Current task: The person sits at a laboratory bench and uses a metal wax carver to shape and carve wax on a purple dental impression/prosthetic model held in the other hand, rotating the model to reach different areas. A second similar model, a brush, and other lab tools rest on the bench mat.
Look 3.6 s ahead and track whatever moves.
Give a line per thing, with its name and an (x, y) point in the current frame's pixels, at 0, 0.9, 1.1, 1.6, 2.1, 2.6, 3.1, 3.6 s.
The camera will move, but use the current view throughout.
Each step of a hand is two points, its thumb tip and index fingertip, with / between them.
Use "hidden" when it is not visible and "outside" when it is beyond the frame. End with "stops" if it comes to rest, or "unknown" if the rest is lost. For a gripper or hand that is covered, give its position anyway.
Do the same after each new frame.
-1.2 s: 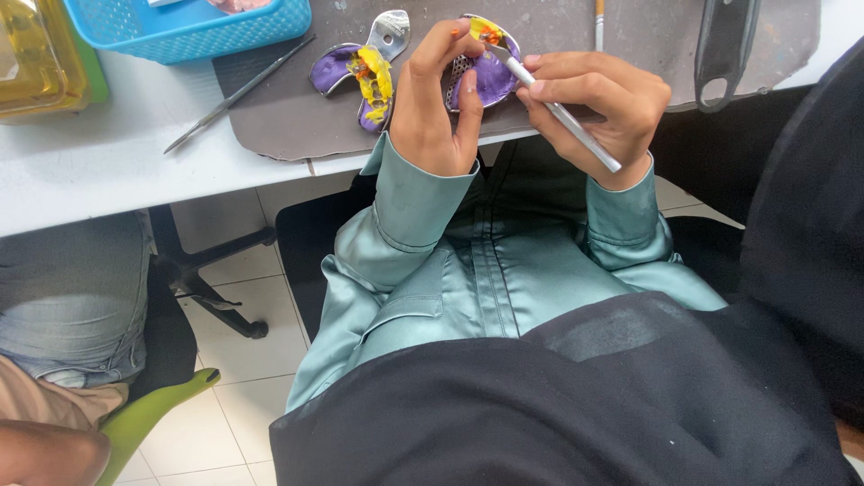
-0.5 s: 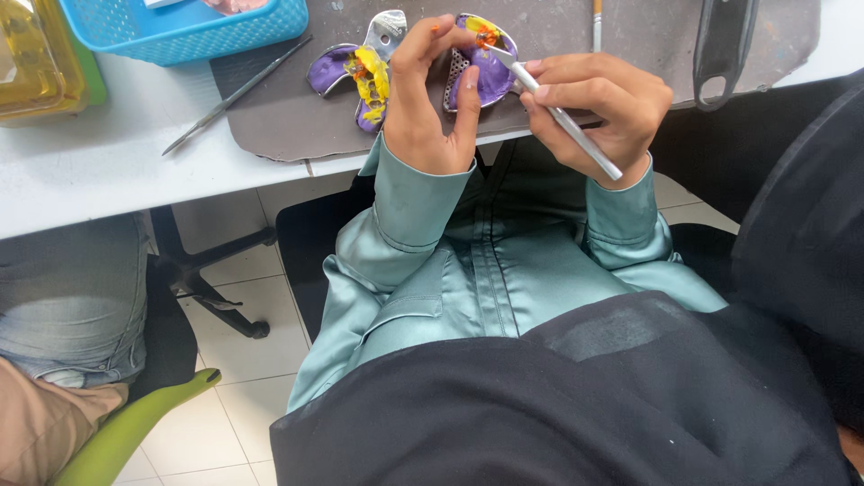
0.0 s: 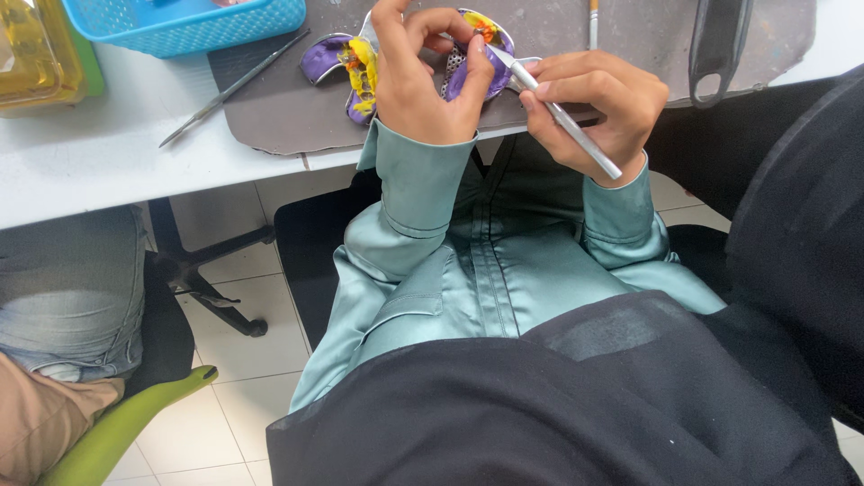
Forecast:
silver metal wax carver: (555, 109) (558, 104) (561, 103) (561, 98) (565, 94) (564, 93) (569, 95) (559, 99)
left hand: (480, 43)/outside (461, 63)/(438, 18) (467, 68)/(440, 16) (476, 76)/(441, 20) stops
right hand: (522, 92)/(544, 85) (520, 87)/(539, 77) (523, 87)/(539, 78) (525, 75)/(539, 73) (529, 68)/(550, 76) (528, 68)/(549, 79) (532, 67)/(550, 74) (520, 71)/(539, 78)

